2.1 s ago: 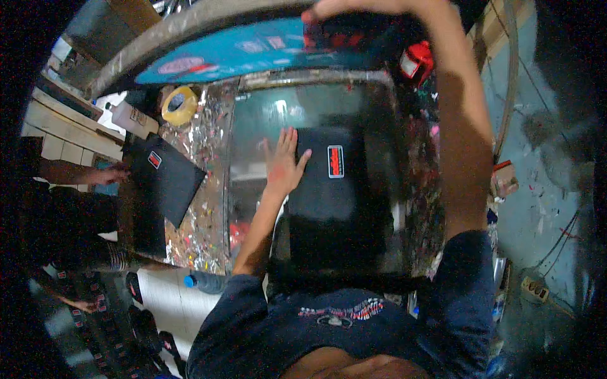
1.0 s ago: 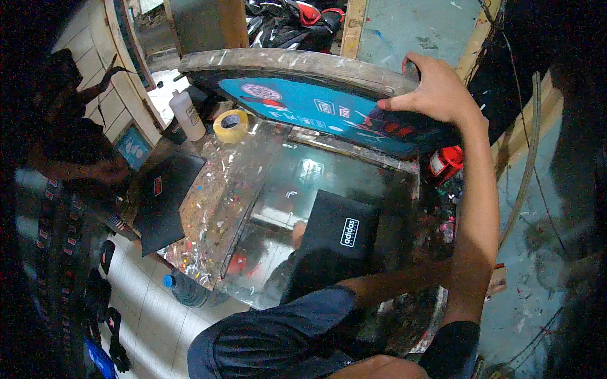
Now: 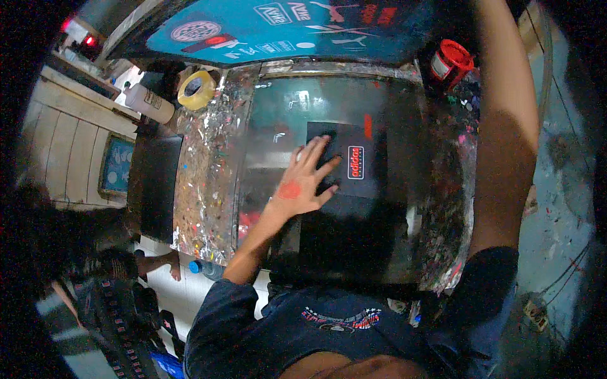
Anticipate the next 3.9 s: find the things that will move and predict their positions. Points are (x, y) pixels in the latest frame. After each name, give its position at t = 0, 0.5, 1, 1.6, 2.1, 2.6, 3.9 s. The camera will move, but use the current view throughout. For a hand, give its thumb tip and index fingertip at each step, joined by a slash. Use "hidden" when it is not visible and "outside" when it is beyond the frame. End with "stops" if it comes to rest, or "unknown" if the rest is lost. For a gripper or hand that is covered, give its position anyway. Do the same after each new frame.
blue mesh screen-printing frame: (285, 24) (294, 24) (288, 24) (284, 33) (301, 144) (304, 139) (274, 33)
clear film with red logo: (365, 152) (370, 151) (367, 151) (408, 145) (463, 166) stops
small ink-covered squeegee: hidden hidden hidden hidden (353, 189) (362, 130) hidden
left hand: (335, 192)/(339, 160) (324, 202)/(331, 154) (324, 203)/(331, 154) (407, 201)/(422, 174) (309, 224)/(293, 195) (314, 226)/(299, 199) (322, 155)/(312, 139)
right hand: outside outside outside outside (341, 198)/(351, 181) (351, 124)/(358, 109) (343, 5)/outside

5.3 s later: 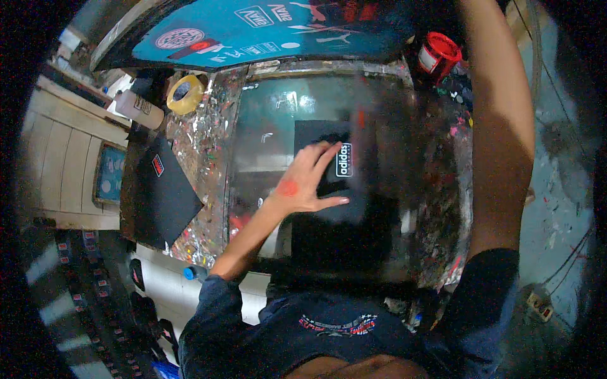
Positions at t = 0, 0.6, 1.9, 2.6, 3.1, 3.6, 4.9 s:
blue mesh screen-printing frame: (266, 24) (272, 21) (260, 18) (286, 136) (287, 138) (270, 138) (273, 23)
black fabric piece with logo: (336, 191) (336, 191) (336, 191) hidden hidden hidden (221, 177)
clear film with red logo: (370, 147) (358, 149) (383, 141) (480, 150) stops
small ink-covered squeegee: hidden hidden hidden (342, 191) (344, 145) hidden hidden
left hand: (348, 198)/(350, 153) (320, 207)/(329, 153) (376, 190)/(379, 154) (304, 225)/(280, 186) (305, 229)/(279, 194) (288, 220)/(258, 184) (187, 147)/(166, 136)
right hand: outside outside outside (333, 190)/(341, 174) (339, 155)/(345, 139) (328, 229)/(343, 189) outside

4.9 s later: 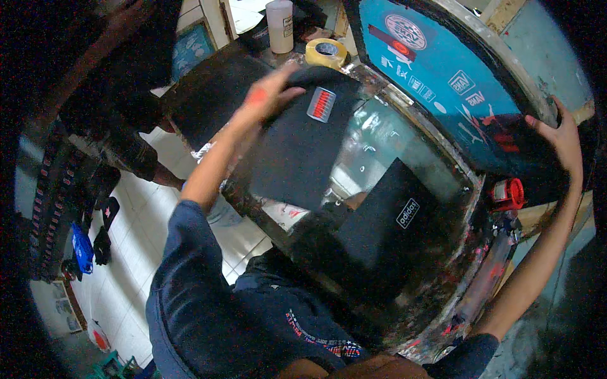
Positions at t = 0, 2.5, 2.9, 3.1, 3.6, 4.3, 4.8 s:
blue mesh screen-printing frame: (451, 85) hidden (464, 94) (472, 93) (431, 151) (387, 163) (386, 162)
clear film with red logo: (482, 280) hidden (425, 211) (428, 212) (497, 266) stops

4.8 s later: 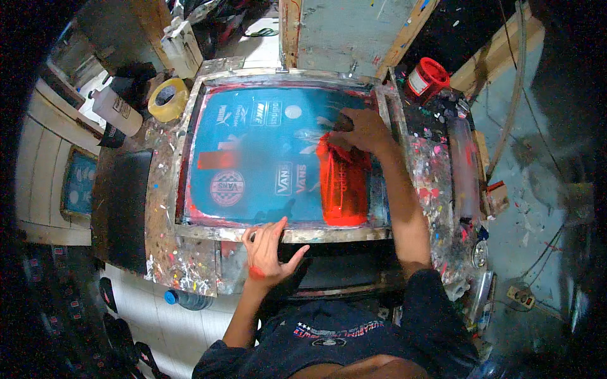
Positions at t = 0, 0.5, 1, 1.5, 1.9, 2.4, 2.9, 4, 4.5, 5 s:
blue mesh screen-printing frame: (283, 153) (283, 156) (286, 145) (305, 44) (274, 43) (270, 38) (298, 34) (301, 30) (303, 28) (295, 146)
black fabric piece with logo: (330, 213) (330, 213) (330, 213) (328, 211) (185, 191) (149, 196) stops
clear film with red logo: (463, 166) (463, 166) (463, 166) (463, 166) (463, 166) (463, 166) (463, 166) hidden (364, 163) (470, 173)
small ink-covered squeegee: (341, 140) (342, 208) hidden hidden hidden hidden hidden hidden hidden hidden
left hand: (305, 249)/(283, 218) (295, 249)/(275, 220) (290, 221)/(267, 185) (307, 166)/(296, 145) (151, 163)/(127, 153) (441, 217)/(436, 206) (334, 172)/(320, 161) unknown
right hand: (334, 138)/(345, 121) (338, 208)/(337, 193) (344, 222)/(361, 178) (378, 35)/outside (372, 21)/outside (370, 17)/outside outside outside outside (337, 227)/(362, 187)

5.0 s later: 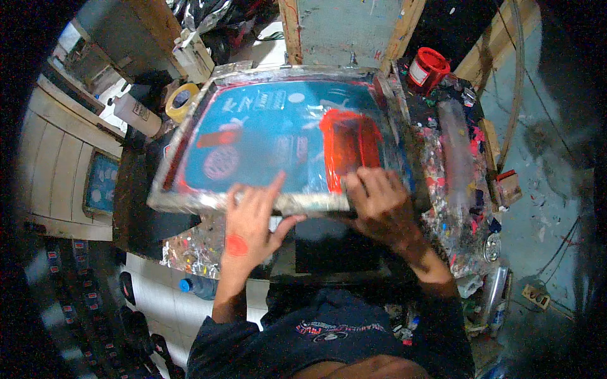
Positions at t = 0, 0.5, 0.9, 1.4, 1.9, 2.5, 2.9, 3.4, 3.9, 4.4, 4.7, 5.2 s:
blue mesh screen-printing frame: (285, 135) (288, 146) (286, 151) (286, 120) (262, 45) (265, 40) (264, 42) (273, 36) (277, 36) (272, 36) stops
black fabric piece with logo: (332, 223) (332, 223) (332, 223) (332, 223) (329, 200) (144, 210) (144, 210) (144, 210) hidden hidden hidden hidden
clear film with red logo: (455, 153) (455, 153) (455, 153) (455, 153) (455, 153) (455, 153) (455, 153) (455, 153) (352, 155) stops
small ink-covered squeegee: hidden (340, 140) (342, 198) hidden hidden hidden hidden hidden hidden hidden hidden hidden
left hand: (299, 218)/(277, 172) (301, 235)/(282, 203) (297, 238)/(270, 206) (264, 178)/(227, 148) (310, 157)/(299, 142) (226, 137)/(209, 121) (446, 205)/(446, 194) (313, 185)/(299, 166) (315, 216)/(322, 163) (315, 215)/(321, 161) unknown
right hand: (328, 210)/(349, 170) (331, 147)/(336, 131) (336, 207)/(336, 189) (345, 177)/(356, 117) (327, 12)/outside (350, 1)/outside (338, 6)/outside outside outside outside stops

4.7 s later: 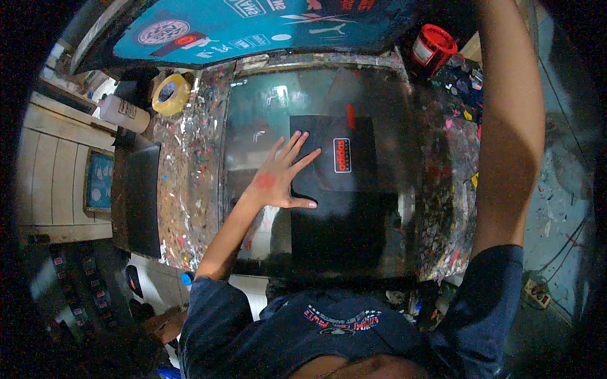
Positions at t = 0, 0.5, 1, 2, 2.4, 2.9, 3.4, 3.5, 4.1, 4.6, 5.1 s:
blue mesh screen-printing frame: (251, 17) (250, 18) (257, 45) (281, 136) (278, 140) (274, 140) (239, 42) (252, 30) (265, 14) (283, 6) (273, 7)
black fabric piece with logo: (334, 189) (334, 189) (334, 189) (334, 189) (334, 189) (334, 189) (334, 189) (330, 191) (188, 201) (142, 201) (136, 195)
clear film with red logo: (351, 144) (351, 144) (475, 147) stops
small ink-covered squeegee: hidden hidden hidden (358, 117) (342, 127) hidden hidden hidden hidden hidden hidden
right hand: outside outside (325, 56)/outside (358, 115)/(378, 108) (333, 133)/(341, 116) (329, 225)/(334, 195) (325, 20)/outside (321, 1)/outside outside outside outside

